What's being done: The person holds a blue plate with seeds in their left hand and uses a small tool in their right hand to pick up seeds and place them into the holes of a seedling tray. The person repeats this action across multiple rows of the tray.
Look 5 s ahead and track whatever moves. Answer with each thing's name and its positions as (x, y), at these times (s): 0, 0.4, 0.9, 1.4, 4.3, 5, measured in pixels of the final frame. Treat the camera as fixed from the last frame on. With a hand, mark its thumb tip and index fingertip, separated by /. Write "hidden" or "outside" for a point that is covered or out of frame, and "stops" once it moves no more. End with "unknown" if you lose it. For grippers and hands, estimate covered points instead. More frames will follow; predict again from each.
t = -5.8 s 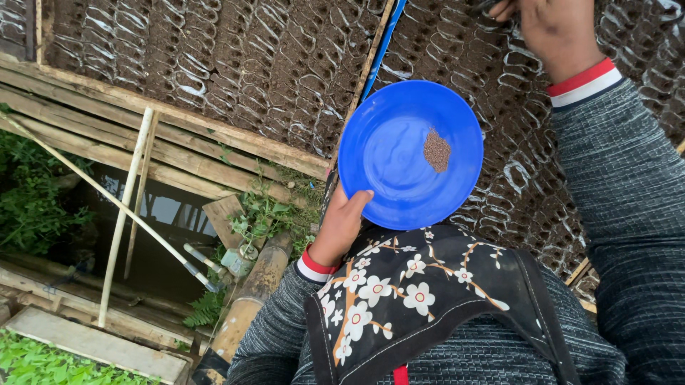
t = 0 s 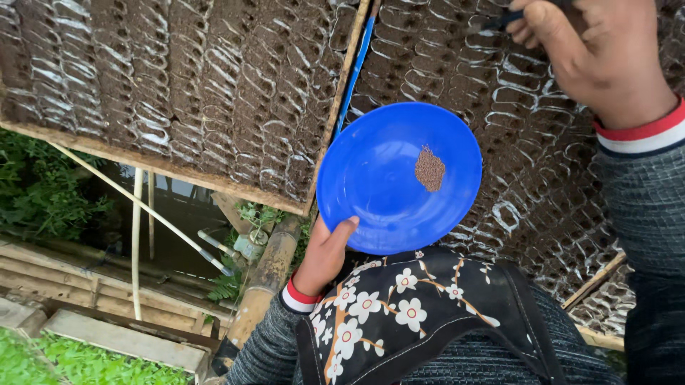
blue plastic plate with seeds: (399, 179) (399, 180) (398, 183) (397, 184) (372, 189) (359, 224)
small dark pen-like tool: (524, 14) (550, 20) (528, 44) (501, 80) hidden (391, 240)
left hand: (354, 217)/(357, 191) (355, 219)/(362, 201) (354, 223)/(357, 202) (353, 224)/(353, 197) (327, 247)/(336, 233) (323, 261)/(320, 244)
right hand: (530, 1)/(521, 3) (523, 15)/(516, 21) (497, 43)/(497, 37) (475, 83)/(479, 69) (649, 77)/(657, 45) (391, 226)/(391, 221)

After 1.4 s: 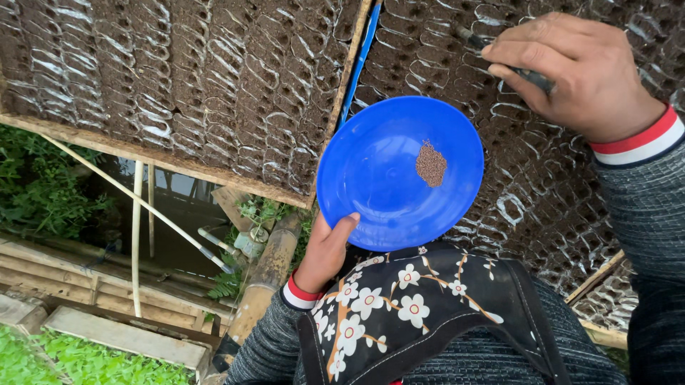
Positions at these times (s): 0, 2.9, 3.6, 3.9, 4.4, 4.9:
blue plastic plate with seeds: (400, 173) (374, 179) (362, 213) (356, 205) (311, 166) (269, 147)
small dark pen-like tool: (512, 65) hidden (394, 230) (393, 238) (524, 177) (562, 86)
left hand: (355, 214)/(356, 186) (328, 237)/(337, 224) (324, 250)/(322, 234) (318, 242)/(318, 226) (279, 211)/(265, 170) (252, 193)/(228, 161)
right hand: (485, 69)/(489, 54) (666, 62)/(676, 29) (394, 216)/(394, 210) (391, 225)/(393, 216) (523, 158)/(501, 150) (541, 83)/(536, 78)

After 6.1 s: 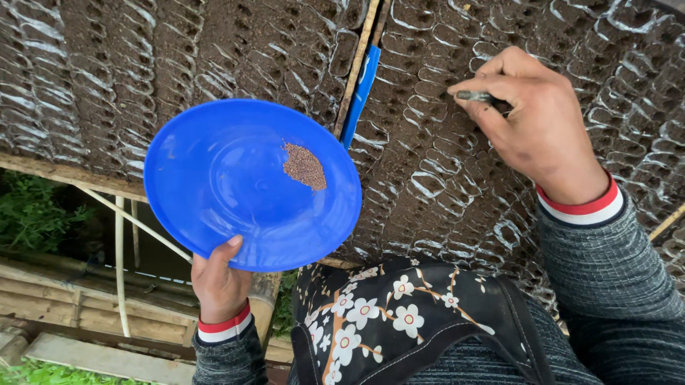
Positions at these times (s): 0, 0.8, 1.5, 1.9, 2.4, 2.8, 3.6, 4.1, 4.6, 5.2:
blue plastic plate with seeds: (253, 185) (288, 198) (322, 234) (308, 223) (310, 221) (314, 225) (321, 240) (311, 228) stops
small dark pen-like tool: (478, 97) (436, 233) (370, 280) (479, 117) (471, 117) (447, 208) (363, 288) (446, 145) (446, 139) (538, 133)
left hand: (234, 238)/(210, 205) (261, 250)/(242, 211) (285, 277)/(285, 258) (277, 272)/(271, 242) (280, 270)/(276, 243) (283, 274)/(283, 259) (287, 282)/(283, 271) (279, 277)/(273, 245) (285, 282)/(286, 278) (285, 282)/(285, 276)
right hand: (467, 97)/(451, 89) (427, 207)/(399, 205) (360, 255)/(364, 249) (439, 117)/(444, 114) (433, 115)/(437, 111) (413, 193)/(403, 202) (363, 261)/(351, 260) (436, 141)/(425, 139) (429, 138)/(425, 134) (511, 127)/(491, 146)

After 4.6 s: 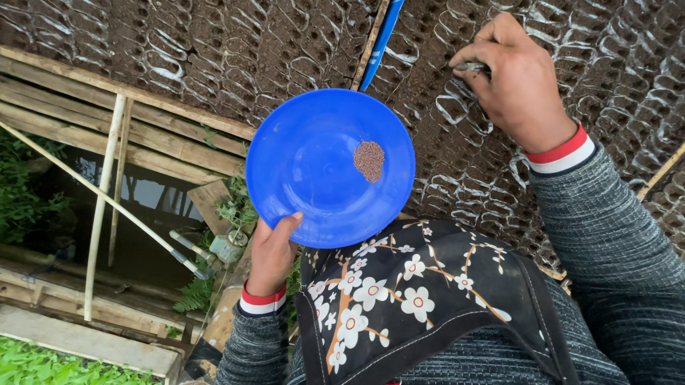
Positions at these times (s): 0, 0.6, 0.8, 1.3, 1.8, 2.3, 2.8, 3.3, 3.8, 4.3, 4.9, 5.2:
small dark pen-like tool: (473, 67) (572, 28) (563, 28) (523, 43) (531, 64) (404, 175) (401, 186) (482, 71) (472, 71) (460, 85) (400, 187) (376, 205)
left hand: (298, 224)/(301, 217) (299, 224)/(298, 218) (292, 226)/(298, 219) (297, 223)/(299, 209) (294, 222)/(298, 221) (297, 216)/(293, 199) (299, 215)/(296, 197) (294, 225)/(298, 219) (288, 228)/(296, 220) (289, 228)/(294, 223) (296, 221)/(295, 199) (293, 224)/(289, 203)
right hand: (456, 69)/(454, 61) (546, 26)/(525, 51) (576, 4)/(521, 22) (510, 21)/(480, 46) (524, 32)/(492, 77) (377, 167)/(376, 161) (376, 173)/(376, 175) (446, 80)/(443, 73) (442, 77)/(443, 73) (433, 89)/(425, 82) (401, 171)/(372, 156) (369, 179)/(378, 178)

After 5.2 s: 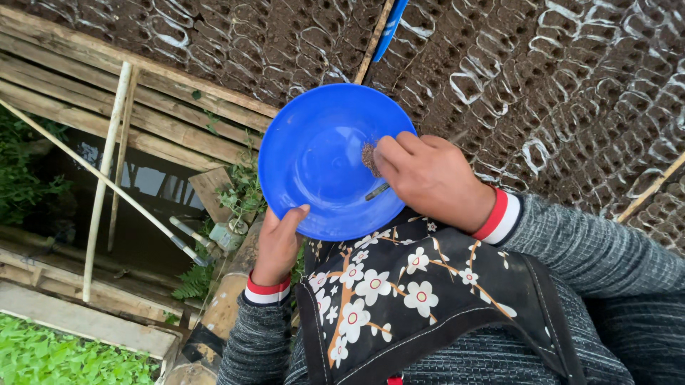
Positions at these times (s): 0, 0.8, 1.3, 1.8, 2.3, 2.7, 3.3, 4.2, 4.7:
blue plastic plate with seeds: (338, 161) (335, 158) (331, 158) (331, 159) (331, 161) (330, 162) (327, 163) (326, 173) (319, 172)
small dark pen-like tool: (385, 188) (461, 97) (468, 69) (465, 73) (457, 81) (458, 81) (452, 96) (396, 180) (459, 93)
left hand: (298, 209)/(294, 187) (298, 213)/(304, 210) (298, 208)/(297, 189) (297, 209)/(295, 188) (300, 213)/(301, 200) (300, 218)/(302, 210) (297, 217)/(299, 209) (291, 223)/(284, 204) (288, 233)/(294, 224)
right hand: (379, 162)/(387, 160) (417, 109)/(427, 101) (441, 82)/(458, 84) (441, 85)/(453, 87) (431, 88)/(440, 90) (432, 88)/(433, 86) (427, 105)/(426, 97) (388, 165)/(379, 165) (430, 108)/(429, 106)

